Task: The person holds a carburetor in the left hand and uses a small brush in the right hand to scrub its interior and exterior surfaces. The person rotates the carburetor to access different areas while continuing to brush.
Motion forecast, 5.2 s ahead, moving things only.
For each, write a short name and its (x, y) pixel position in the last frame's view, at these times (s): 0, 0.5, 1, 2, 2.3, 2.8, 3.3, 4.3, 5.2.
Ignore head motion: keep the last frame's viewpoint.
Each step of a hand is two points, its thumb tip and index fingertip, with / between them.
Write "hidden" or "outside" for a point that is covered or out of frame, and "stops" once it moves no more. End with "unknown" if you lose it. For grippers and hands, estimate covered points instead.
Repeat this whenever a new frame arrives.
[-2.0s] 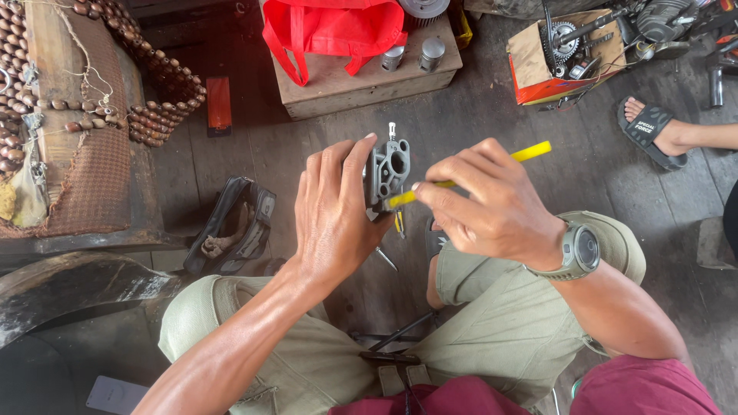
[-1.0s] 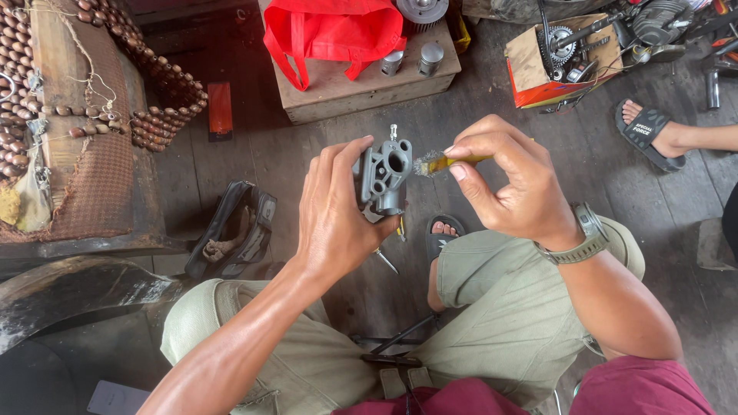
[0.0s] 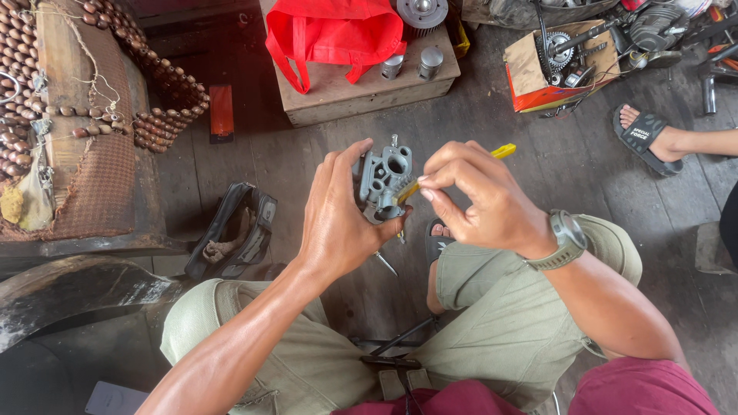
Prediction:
gray metal carburetor: (384, 182) (380, 181) (379, 181) (382, 175) (376, 171) (377, 169) (376, 171) (385, 175) (385, 180)
small yellow-handled brush: (454, 175) (464, 169) (453, 186) (469, 175) (450, 197) (448, 193) (441, 205) (470, 158) (472, 160)
left hand: (405, 221)/(365, 146) (407, 216)/(366, 146) (403, 218)/(364, 150) (356, 155)/(375, 151) (368, 157)/(368, 150) (374, 156)/(370, 156) (371, 153)/(367, 153) (358, 152)/(376, 151) (361, 155)/(391, 151)
right hand: (426, 184)/(427, 189) (437, 175)/(438, 180) (428, 197)/(430, 205) (442, 167)/(435, 165) (426, 181)/(415, 182) (427, 181)/(418, 186) (418, 194)/(407, 198) (454, 149)/(443, 148) (439, 164)/(430, 165)

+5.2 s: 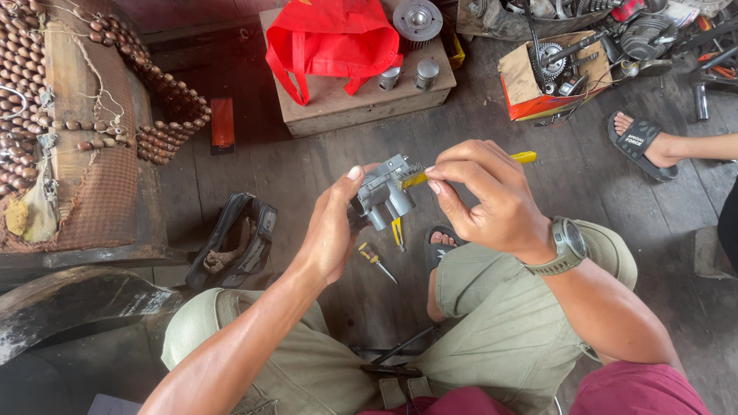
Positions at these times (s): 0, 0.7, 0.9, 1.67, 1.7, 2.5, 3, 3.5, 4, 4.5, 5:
gray metal carburetor: (384, 190) (380, 187) (381, 187) (379, 197) (379, 198) (385, 201) (371, 194) (359, 196) (365, 202) (368, 203) (379, 207)
small yellow-handled brush: (468, 169) (468, 166) (468, 168) (461, 182) (460, 183) (461, 184) (468, 194) (471, 177) (452, 189) (460, 193) (461, 188)
left hand: (360, 166)/(390, 161) (358, 166)/(384, 166) (357, 166)/(384, 168) (362, 177)/(384, 171) (361, 177)/(384, 171) (363, 181)/(381, 173) (354, 177)/(382, 161) (323, 171)/(369, 157) (338, 170)/(378, 169) (340, 173)/(381, 166) (369, 204)/(378, 170)
right hand: (436, 174)/(427, 175) (439, 168)/(432, 168) (439, 171)/(432, 169) (430, 190)/(429, 198) (430, 193)/(430, 202) (430, 187)/(429, 201) (435, 210)/(439, 219) (446, 181)/(439, 180) (432, 188)/(425, 194) (435, 195)/(435, 205) (438, 193)/(437, 203)

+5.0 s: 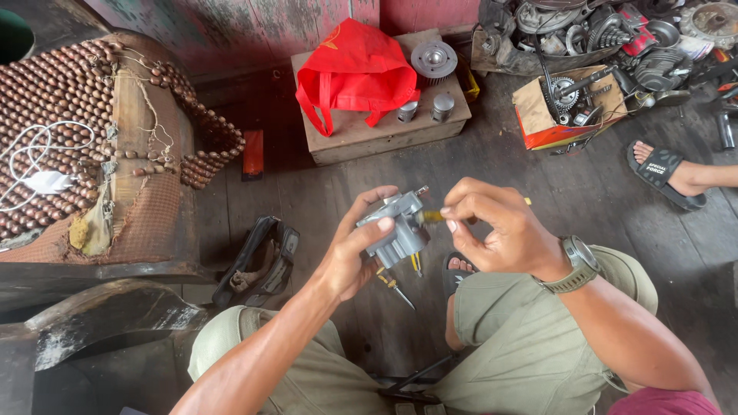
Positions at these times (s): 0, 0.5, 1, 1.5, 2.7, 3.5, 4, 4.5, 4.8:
small yellow-handled brush: (473, 210) (467, 208) (472, 217) (464, 212) (458, 220) stops
left hand: (387, 224)/(395, 194) (385, 200)/(406, 203) (396, 205)/(407, 210) (393, 201)/(403, 214) (375, 199)/(389, 206) (377, 193)/(390, 204) stops
right hand: (452, 215)/(450, 224) (445, 212)/(445, 222) (452, 226)/(451, 234) (445, 218)/(444, 226) (440, 226)/(441, 233) (433, 217)/(424, 214) stops

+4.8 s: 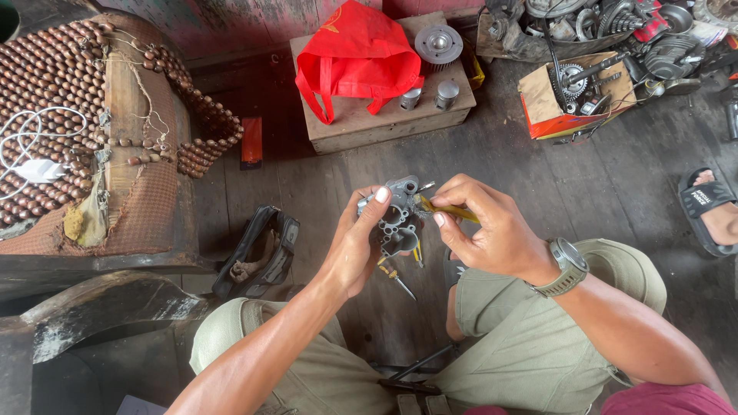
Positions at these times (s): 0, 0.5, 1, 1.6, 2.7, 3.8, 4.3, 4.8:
small yellow-handled brush: (464, 213) (466, 211) (463, 219) (464, 217) (457, 226) stops
left hand: (387, 189)/(396, 193) (394, 200)/(388, 189) (403, 204)/(391, 187) (403, 201)/(384, 169) (392, 198)/(381, 168) stops

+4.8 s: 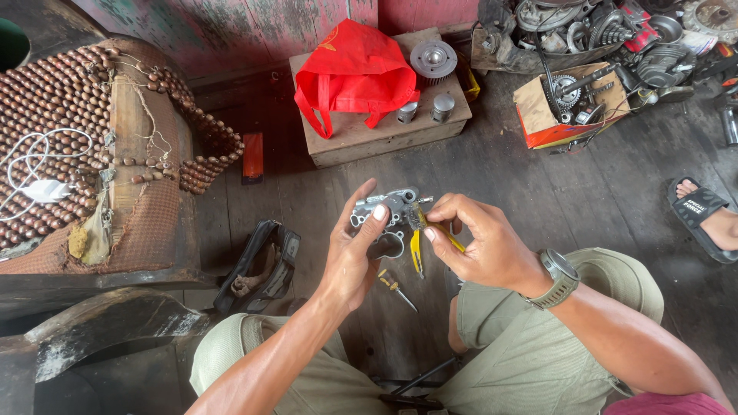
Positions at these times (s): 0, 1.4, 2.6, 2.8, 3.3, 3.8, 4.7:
small yellow-handled brush: (450, 239) (452, 238) (451, 231) (451, 228) (453, 221) (462, 214) (457, 215)
left hand: (383, 209)/(373, 183) (373, 197)/(372, 184) (367, 191)/(390, 200) (366, 188)/(393, 207) (373, 189)/(399, 211) (374, 193)/(392, 206) (366, 193)/(400, 207)
right hand: (430, 230)/(429, 224) (432, 230)/(431, 223) (430, 222)/(420, 229) (434, 217)/(422, 226) stops

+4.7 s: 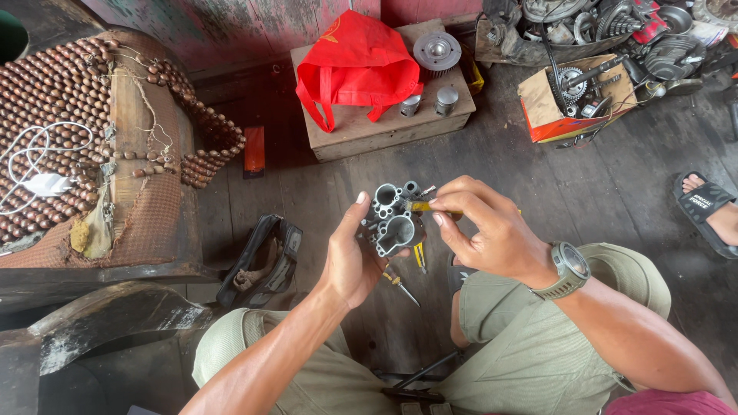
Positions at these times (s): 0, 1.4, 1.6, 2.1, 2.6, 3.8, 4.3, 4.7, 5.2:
left hand: (369, 187)/(403, 201) (356, 198)/(383, 206) (363, 200)/(390, 205) (362, 194)/(393, 212) (364, 195)/(403, 210) (370, 191)/(406, 214) (379, 194)/(413, 216) (381, 204)/(399, 215) (378, 201)/(391, 213)

